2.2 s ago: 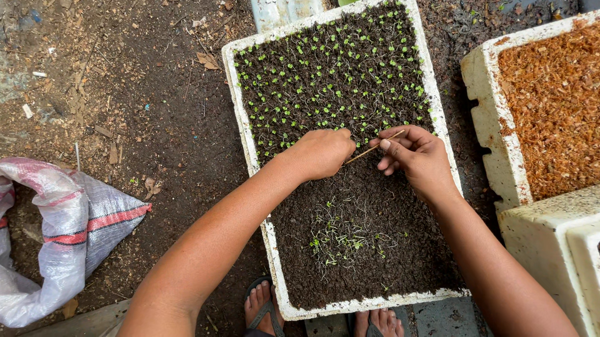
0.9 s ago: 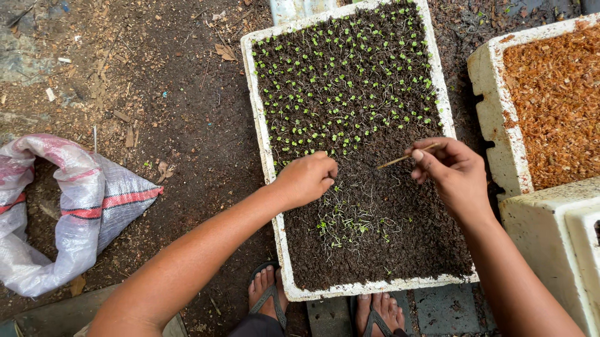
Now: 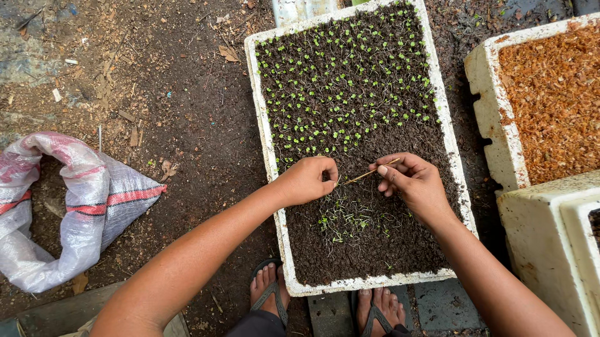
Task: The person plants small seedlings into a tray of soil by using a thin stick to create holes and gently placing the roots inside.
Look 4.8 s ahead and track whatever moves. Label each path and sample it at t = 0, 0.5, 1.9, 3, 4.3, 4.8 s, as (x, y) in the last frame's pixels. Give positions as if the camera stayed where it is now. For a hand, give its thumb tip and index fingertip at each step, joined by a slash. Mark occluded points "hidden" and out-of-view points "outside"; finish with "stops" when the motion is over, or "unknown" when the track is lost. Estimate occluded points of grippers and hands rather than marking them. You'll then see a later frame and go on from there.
thin wooden stick: (371, 171) (394, 196) (428, 160) (395, 123) (456, 141) (480, 156)
small green seedling: hidden (354, 204) (365, 136) hidden hidden hidden
left hand: (333, 182)/(334, 181) (352, 205)/(354, 203) (358, 133)/(364, 133) (366, 132)/(367, 136) (396, 197)/(402, 201) (408, 209)/(409, 209)
right hand: (380, 167)/(378, 161) (375, 208)/(364, 180) (447, 132)/(432, 139) (400, 118)/(399, 113) (464, 137)/(465, 133) (490, 154)/(490, 147)

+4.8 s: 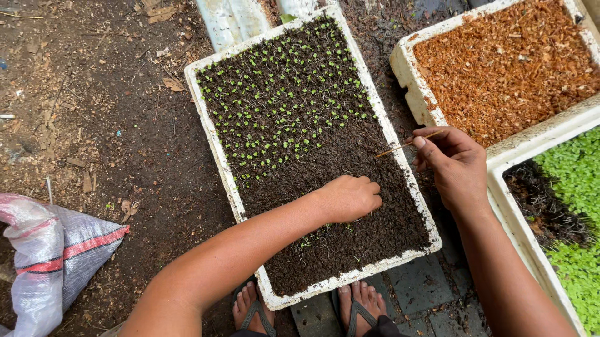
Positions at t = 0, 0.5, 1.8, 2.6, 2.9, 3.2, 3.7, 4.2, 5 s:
thin wooden stick: (409, 143) (401, 143) (351, 122) (343, 124) (358, 124) (384, 152) (341, 192) (333, 190) (385, 142)
left hand: (367, 203)/(367, 203) (334, 150)/(335, 152) (320, 137)/(317, 137) (304, 125)/(308, 127) (297, 147)/(299, 146) (304, 179)/(304, 185) (302, 188)/(298, 189) (303, 193)/(305, 191) (309, 158)/(312, 160)
right hand: (416, 139)/(416, 133) (408, 135)/(410, 130) (354, 116)/(354, 112) (344, 123)/(343, 120) (369, 116)/(373, 118) (389, 149)/(390, 145) (346, 196)/(342, 187) (340, 194)/(336, 185) (395, 140)/(394, 135)

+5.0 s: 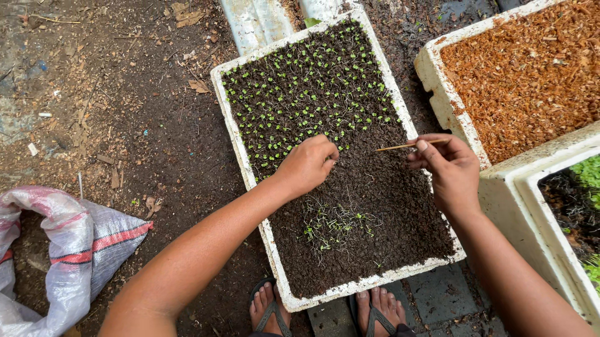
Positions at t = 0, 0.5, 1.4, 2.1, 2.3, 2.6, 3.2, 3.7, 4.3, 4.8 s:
thin wooden stick: (410, 145) (387, 122) (379, 125) (398, 128) (438, 142) (469, 168) (430, 185) (423, 187) (427, 184) (426, 153)
left hand: (331, 160)/(334, 162) (352, 135)/(368, 131) (355, 128)/(374, 116) (343, 122)/(332, 133) (300, 176)/(303, 182) (311, 251)/(283, 265) (363, 265)/(364, 258) (382, 273)/(375, 269) (378, 259)/(379, 255) (339, 189)/(337, 178)
right hand: (420, 143)/(419, 138) (390, 117)/(392, 113) (382, 121)/(383, 117) (410, 119)/(414, 118) (444, 136)/(443, 128) (447, 169)/(443, 162) (441, 164)/(418, 167) (429, 166)/(412, 172) (434, 161)/(417, 168) (439, 148)/(430, 146)

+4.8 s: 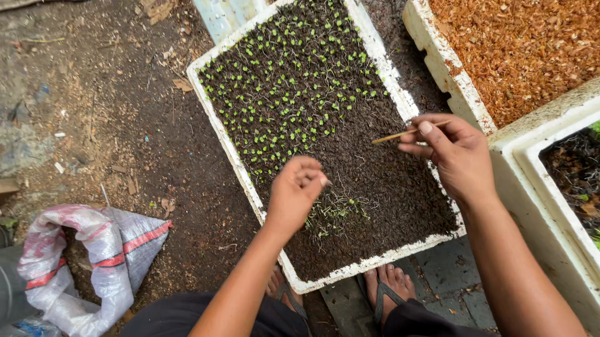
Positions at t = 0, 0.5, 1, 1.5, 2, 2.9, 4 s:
thin wooden stick: (410, 132) (383, 99) (379, 101) (378, 102) (371, 106) (402, 156) (382, 188)
small green seedling: (329, 183) (350, 106) (350, 106) (351, 105) (351, 105) hidden hidden
left hand: (325, 179)/(322, 168) (349, 114)/(348, 103) (344, 107)/(346, 98) (346, 107)/(348, 98) (343, 110)/(348, 101) (341, 196)/(339, 189) (345, 190)/(341, 182)
right hand: (424, 126)/(414, 123) (389, 94)/(387, 92) (383, 96)/(381, 94) (382, 96)/(379, 94) (377, 98)/(371, 97) (411, 153)/(405, 144) (358, 206)/(350, 187)

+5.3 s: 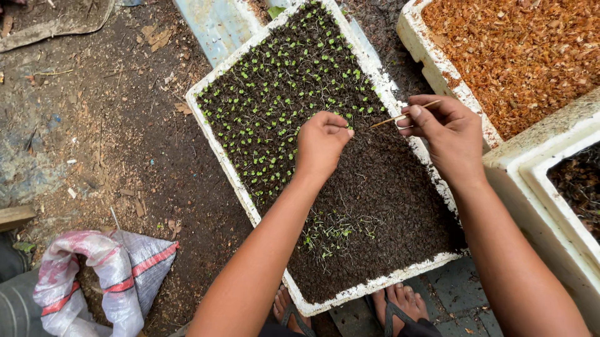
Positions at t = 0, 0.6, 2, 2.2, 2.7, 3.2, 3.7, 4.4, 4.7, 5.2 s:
thin wooden stick: (405, 114) (387, 111) (383, 114) (384, 114) (408, 172) (392, 213) (394, 212) (399, 207) (434, 195) (403, 216)
small green seedling: (352, 130) (361, 120) hidden hidden hidden hidden hidden hidden hidden hidden
left hand: (349, 131)/(344, 123) (355, 117)/(352, 101) (327, 150)/(327, 141) (291, 208)/(293, 211) (332, 214)/(329, 223) (359, 229)/(356, 231) (378, 240)/(367, 231) (367, 227)/(366, 228) (359, 229)/(361, 230) (331, 220)/(339, 220)
right hand: (412, 107)/(411, 100) (394, 104)/(392, 98) (388, 109)/(383, 103) (386, 113)/(387, 109) (415, 164)/(415, 161) (398, 206)/(394, 201) (400, 208)/(396, 203) (410, 201)/(405, 196) (410, 199)/(402, 193) (375, 226)/(369, 216)

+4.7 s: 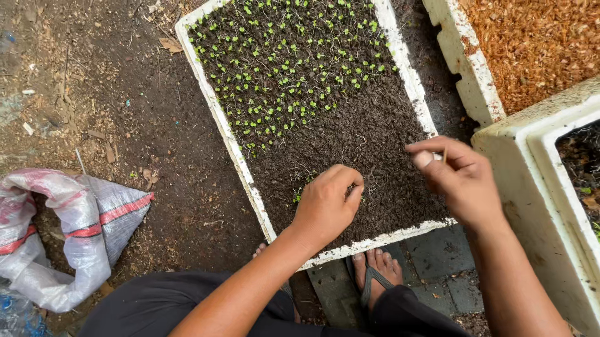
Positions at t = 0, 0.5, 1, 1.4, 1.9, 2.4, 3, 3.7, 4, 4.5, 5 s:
thin wooden stick: (443, 156) (408, 177) (426, 144) (442, 114) (446, 60) (434, 55) (419, 59) (414, 57) (418, 57) (426, 55) (401, 155)
small green seedling: hidden hidden hidden hidden hidden (396, 65) (395, 68) (390, 76) stops
left hand: (360, 187)/(361, 188) (333, 175)/(341, 176) (365, 225)/(377, 227) (345, 208)/(359, 211) (331, 110)/(345, 79) (373, 68)/(405, 33) (378, 63)/(414, 27) (380, 63)/(411, 37) (376, 60)/(401, 21) (303, 141)/(294, 164) (351, 196)/(350, 194)
right hand: (418, 159)/(410, 153) (377, 185)/(372, 175) (420, 147)/(410, 117) (434, 123)/(427, 103) (458, 58)/(453, 49) (441, 45)/(440, 42) (423, 50)/(422, 47) (414, 49)/(412, 47) (400, 53)/(399, 51) (433, 50)/(428, 51) (410, 152)/(404, 141)

